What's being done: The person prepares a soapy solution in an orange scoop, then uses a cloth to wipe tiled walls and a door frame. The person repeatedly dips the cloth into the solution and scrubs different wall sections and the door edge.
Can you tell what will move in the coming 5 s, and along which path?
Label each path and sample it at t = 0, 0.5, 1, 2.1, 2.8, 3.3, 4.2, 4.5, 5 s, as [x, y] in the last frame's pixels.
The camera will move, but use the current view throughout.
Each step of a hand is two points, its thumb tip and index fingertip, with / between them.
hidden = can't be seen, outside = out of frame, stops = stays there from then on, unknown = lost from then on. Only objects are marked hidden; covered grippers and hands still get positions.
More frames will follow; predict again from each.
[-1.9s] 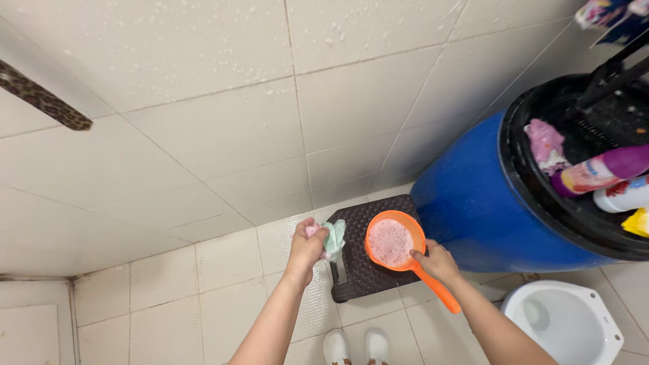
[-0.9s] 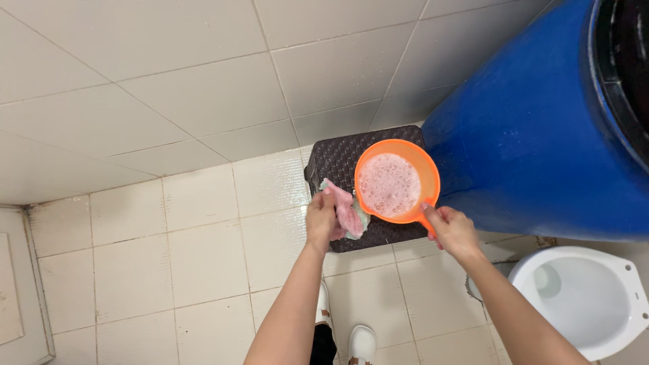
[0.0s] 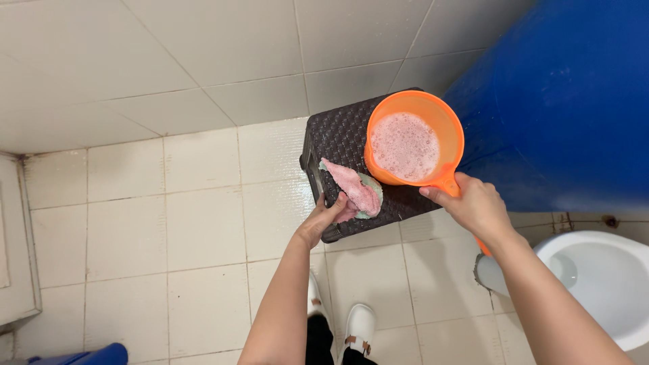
orange plastic scoop: [415, 140] [409, 154] [422, 164] [453, 318] [453, 318] [453, 318] hidden hidden hidden
dark brown plastic step stool: [365, 167] [363, 178] [371, 183] [365, 285] [365, 285] [365, 285] hidden hidden hidden
pink and green cloth: [355, 192] [366, 214] [378, 223] [401, 235] [319, 363] [11, 239] outside outside outside
left hand: [344, 196]/[320, 197] [356, 222]/[331, 224] [374, 230]/[341, 232] [387, 247]/[382, 237] [304, 328]/[298, 317] outside outside outside outside
right hand: [421, 190]/[442, 186] [431, 194]/[456, 186] [439, 204]/[466, 195] [464, 247]/[471, 216] outside/[354, 283] [159, 193]/[169, 198] outside outside outside

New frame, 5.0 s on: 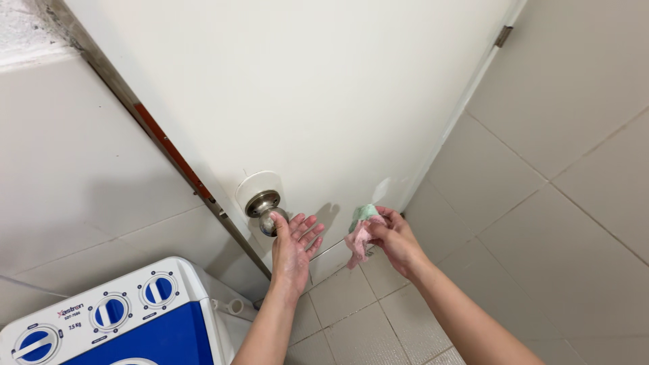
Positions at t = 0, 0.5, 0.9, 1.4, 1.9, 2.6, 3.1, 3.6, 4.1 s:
pink and green cloth: [363, 232] [360, 224] [448, 221] outside outside [504, 177] [497, 206] [563, 188] [489, 205]
white door with metal knob: [294, 112] [310, 124] [293, 118] [416, 145] stops
left hand: [274, 215]/[305, 216] [264, 210]/[283, 214] [311, 221]/[331, 216] [434, 207]/[444, 213] [439, 221]/[447, 230] [440, 193]/[445, 198] [454, 196]/[456, 195] [460, 203]/[459, 198] [442, 215]/[441, 205]
right hand: [371, 222]/[373, 211] [366, 217]/[366, 207] [456, 214]/[456, 203] [627, 176]/[627, 141] [627, 188]/[630, 166] [493, 198]/[487, 180] [491, 224]/[485, 213] [544, 205]/[538, 186] [489, 215]/[475, 203]

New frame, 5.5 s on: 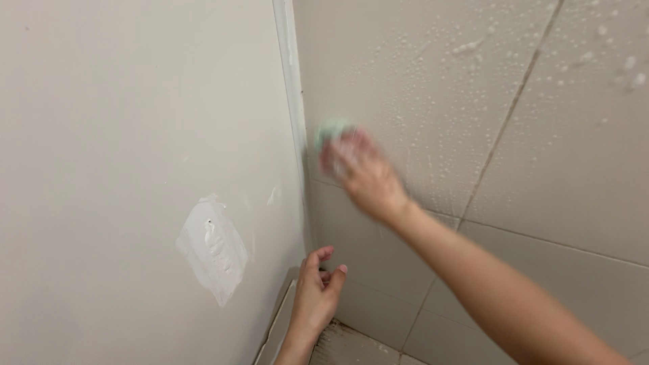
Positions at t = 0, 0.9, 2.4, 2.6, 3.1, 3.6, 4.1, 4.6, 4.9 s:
pink and green cloth: [338, 145] [328, 192] [317, 216] [328, 228] [323, 198] [331, 181] [332, 248] [330, 239] [377, 271]
left hand: [342, 267]/[330, 250] [329, 283]/[318, 267] [321, 290]/[309, 272] [320, 293]/[308, 277] [329, 294]/[317, 281] [327, 293]/[315, 280] [324, 293]/[312, 280] [320, 297]/[310, 285] [315, 300]/[307, 289]
right hand: [360, 174]/[322, 156] [351, 205]/[321, 204] [332, 240]/[308, 224] [344, 247]/[324, 236] [334, 224]/[313, 206] [347, 206]/[319, 188] [349, 269]/[330, 254] [343, 262]/[323, 245] [399, 284]/[376, 279]

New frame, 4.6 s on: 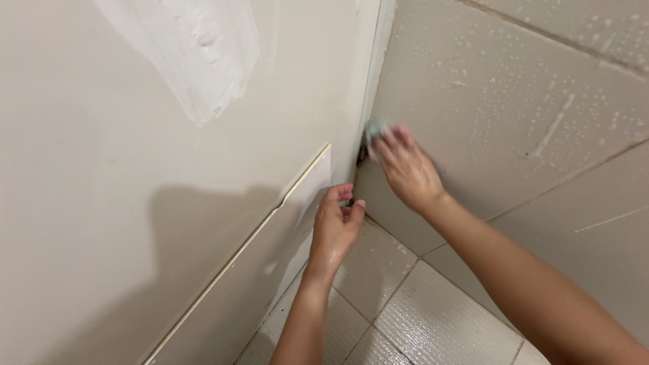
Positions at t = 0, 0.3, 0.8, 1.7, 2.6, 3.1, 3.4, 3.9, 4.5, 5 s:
pink and green cloth: [382, 140] [427, 191] [427, 212] [386, 189] [352, 145] [356, 151] [361, 164] [379, 40] [356, 42] [167, 238]
left hand: [361, 201]/[349, 186] [354, 203]/[344, 189] [353, 209]/[343, 196] [356, 235]/[346, 223] [321, 228]/[314, 206] [315, 227]/[312, 204] [320, 232]/[318, 206] [324, 226]/[318, 201] [320, 240]/[312, 209] [170, 319]/[165, 309]
right hand: [391, 171]/[372, 145] [451, 211]/[423, 200] [443, 228]/[418, 214] [390, 192]/[383, 187] [346, 171]/[350, 152] [351, 163]/[345, 151] [353, 178]/[359, 157] [370, 81]/[368, 64] [353, 75]/[357, 30] [166, 253]/[163, 244]

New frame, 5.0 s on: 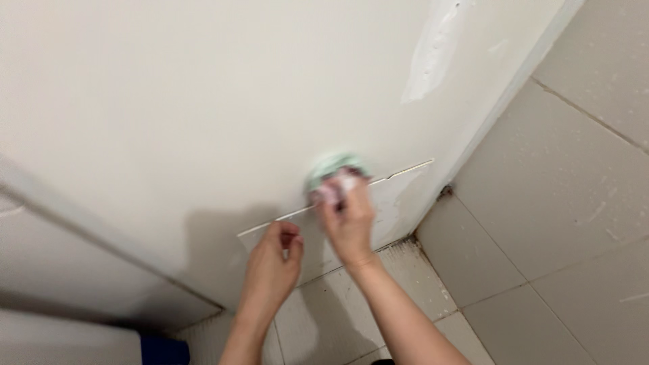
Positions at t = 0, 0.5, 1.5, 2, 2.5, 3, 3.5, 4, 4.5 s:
pink and green cloth: [337, 180] [384, 146] [279, 179] [200, 209] [179, 260] [221, 269] [219, 263] [218, 271] [238, 275]
left hand: [299, 237]/[293, 230] [207, 244]/[163, 238] [191, 261]/[159, 245] [154, 309]/[148, 280] [154, 332]/[151, 315] [163, 320]/[164, 307] [180, 316]/[185, 306] [187, 315]/[192, 306] [190, 287]/[205, 286]
right hand: [328, 191]/[333, 183] [381, 144]/[392, 133] [279, 197]/[272, 180] [221, 230]/[181, 215] [191, 264]/[147, 278] [233, 282]/[204, 282] [232, 274]/[204, 275] [230, 279]/[204, 282] [243, 290]/[221, 286]

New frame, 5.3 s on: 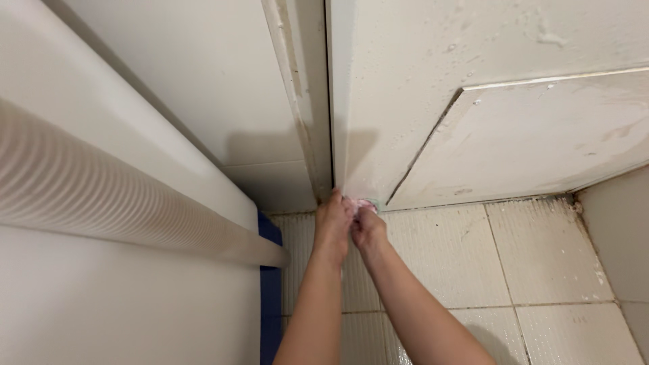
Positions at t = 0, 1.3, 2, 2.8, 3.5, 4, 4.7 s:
pink and green cloth: [362, 208] [459, 209] [514, 209] [480, 214] outside outside outside
left hand: [338, 186]/[349, 194] [358, 216]/[346, 201] [384, 228]/[369, 210] [440, 228]/[428, 206] [628, 194]/[582, 161] outside outside
right hand: [360, 205]/[358, 198] [463, 199]/[465, 203] [522, 198]/[523, 203] [498, 203]/[487, 200] outside outside outside

